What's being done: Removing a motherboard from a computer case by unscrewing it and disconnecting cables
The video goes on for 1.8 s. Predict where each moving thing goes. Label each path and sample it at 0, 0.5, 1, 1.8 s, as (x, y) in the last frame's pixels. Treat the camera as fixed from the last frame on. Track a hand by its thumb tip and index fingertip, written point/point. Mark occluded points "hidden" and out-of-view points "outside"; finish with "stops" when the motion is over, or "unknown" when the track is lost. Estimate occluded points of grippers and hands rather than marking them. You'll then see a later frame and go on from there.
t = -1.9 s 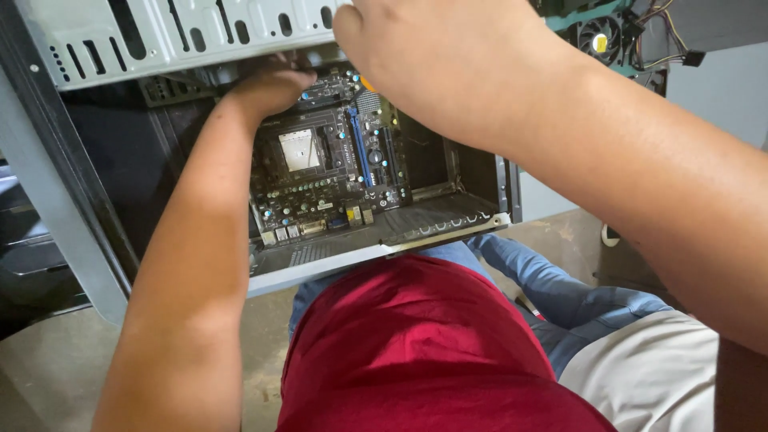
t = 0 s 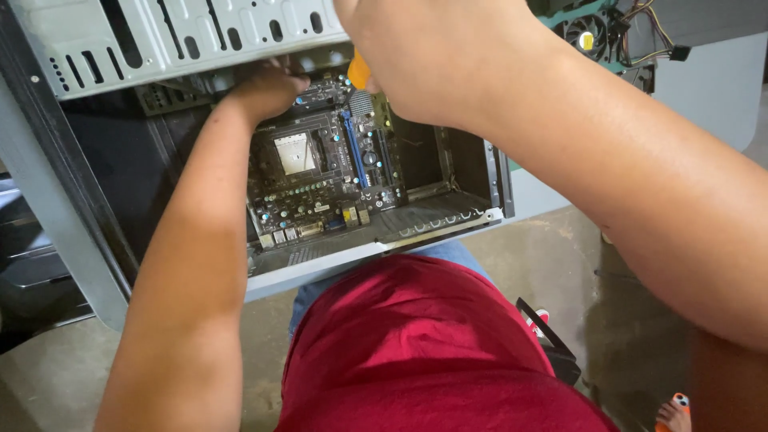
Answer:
left hand: (309, 82)/(298, 75) (308, 85)/(299, 86) (309, 82)/(295, 73) (310, 83)/(303, 90)
right hand: (395, 58)/(393, 29) (407, 23)/(388, 32) (419, 32)/(375, 16) (409, 33)/(397, 33)

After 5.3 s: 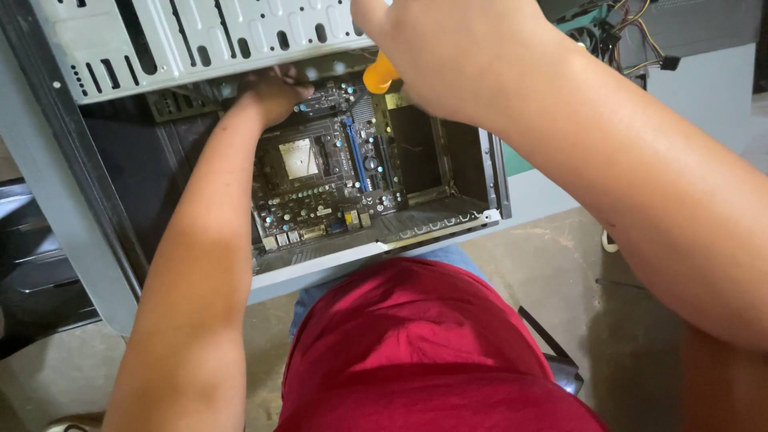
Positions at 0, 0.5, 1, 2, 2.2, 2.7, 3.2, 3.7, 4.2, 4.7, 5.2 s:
orange-handled screwdriver: hidden (358, 92) (384, 84) (607, 68) (528, 67) (509, 67) (510, 90) (487, 116) (492, 115) (498, 85) (498, 85)
left hand: (312, 89)/(296, 81) (266, 96)/(273, 73) (256, 101)/(277, 71) (139, 173)/(56, 139) (136, 184)/(78, 158) (124, 185)/(84, 159) (127, 192)/(84, 162) (124, 201)/(65, 181) (121, 196)/(69, 177) (93, 181)/(95, 178) (93, 180)/(114, 183)

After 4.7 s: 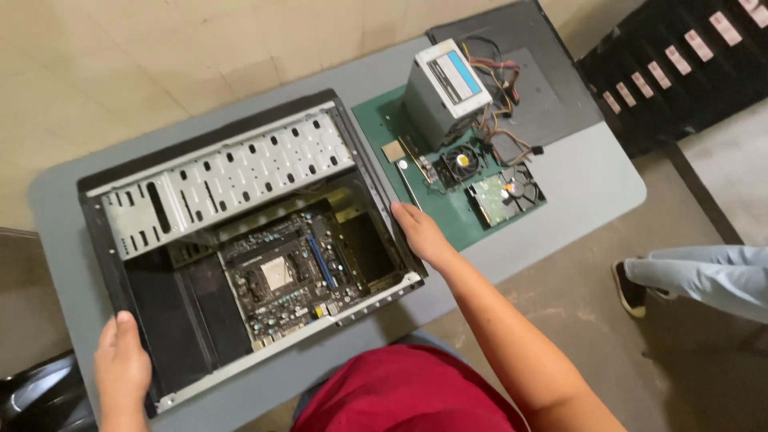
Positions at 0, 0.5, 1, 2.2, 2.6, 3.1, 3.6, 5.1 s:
left hand: (123, 314)/(125, 316) (124, 313)/(138, 317) (121, 314)/(138, 338) (131, 312)/(134, 313) (135, 314)/(137, 315) (133, 314)/(135, 315) (130, 313)/(129, 314) (128, 316)/(107, 296)
right hand: (395, 203)/(392, 204) (397, 202)/(393, 207) (397, 202)/(407, 225) (376, 209)/(393, 188) (376, 208)/(394, 190) (375, 208)/(393, 190) (374, 209)/(394, 192) (512, 205)/(518, 216)

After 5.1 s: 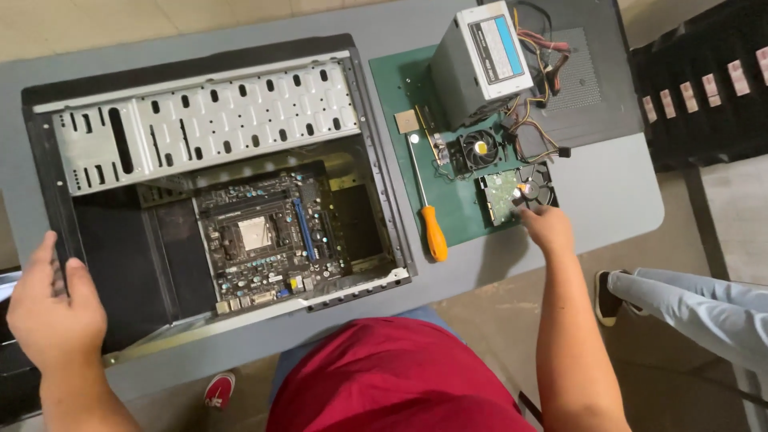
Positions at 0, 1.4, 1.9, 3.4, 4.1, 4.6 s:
right hand: (520, 209)/(523, 221) (522, 214)/(511, 225) (523, 216)/(512, 227) (423, 209)/(422, 224) (413, 143)/(418, 136) (411, 144)/(417, 136)

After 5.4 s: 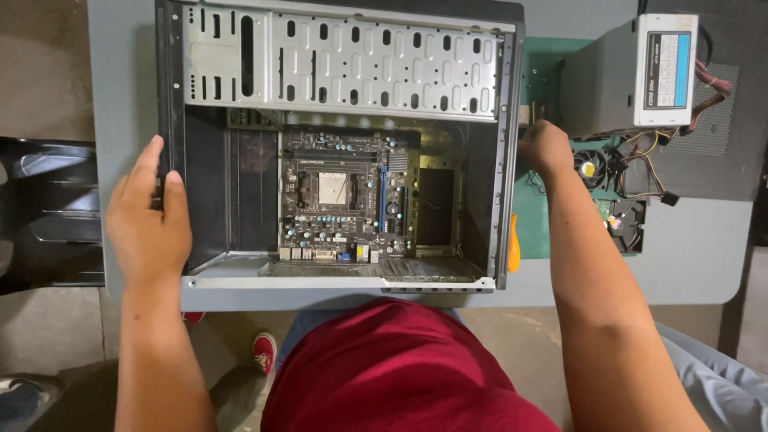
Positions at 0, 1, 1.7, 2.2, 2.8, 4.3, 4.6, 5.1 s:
silver coin cell battery: hidden hidden hidden (535, 139) (415, 223) hidden (405, 202) (411, 193)
left hand: (167, 177)/(156, 141) (167, 175)/(156, 139) (167, 175)/(155, 138) (208, 169)/(201, 140) (416, 237)/(414, 218) (387, 203)/(387, 202) (397, 210)/(397, 201) (412, 201)/(406, 186)
right hand: (522, 142)/(529, 146) (507, 149)/(514, 145) (522, 146)/(519, 144) (538, 140)/(546, 135) (425, 227)/(428, 182) (467, 192)/(469, 180) (458, 197)/(457, 187) (428, 196)/(428, 193)

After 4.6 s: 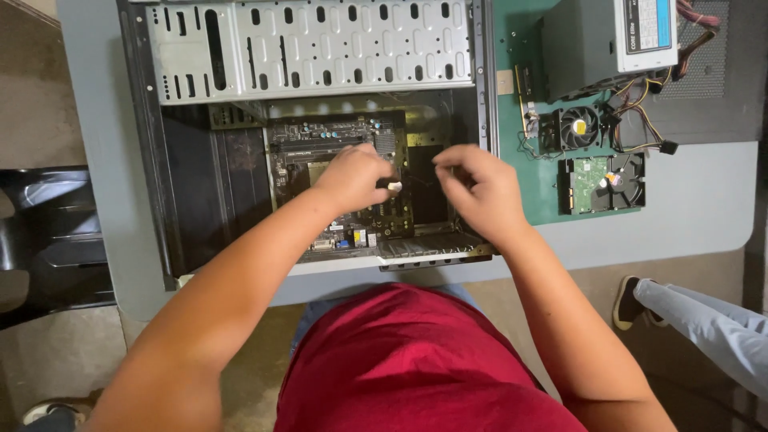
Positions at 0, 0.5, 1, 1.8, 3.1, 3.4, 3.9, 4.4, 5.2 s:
left hand: (387, 195)/(386, 186) (398, 182)/(390, 168) (398, 178)/(385, 168) (393, 185)/(386, 175) (356, 163)/(347, 161) (351, 157)/(343, 158) stops
right hand: (441, 172)/(438, 161) (413, 175)/(413, 173) (407, 171)/(410, 172) (398, 174)/(403, 173) (398, 181)/(403, 182) (399, 180)/(403, 182) (393, 188)/(398, 187) (396, 188)/(406, 186) (390, 192)/(399, 186)

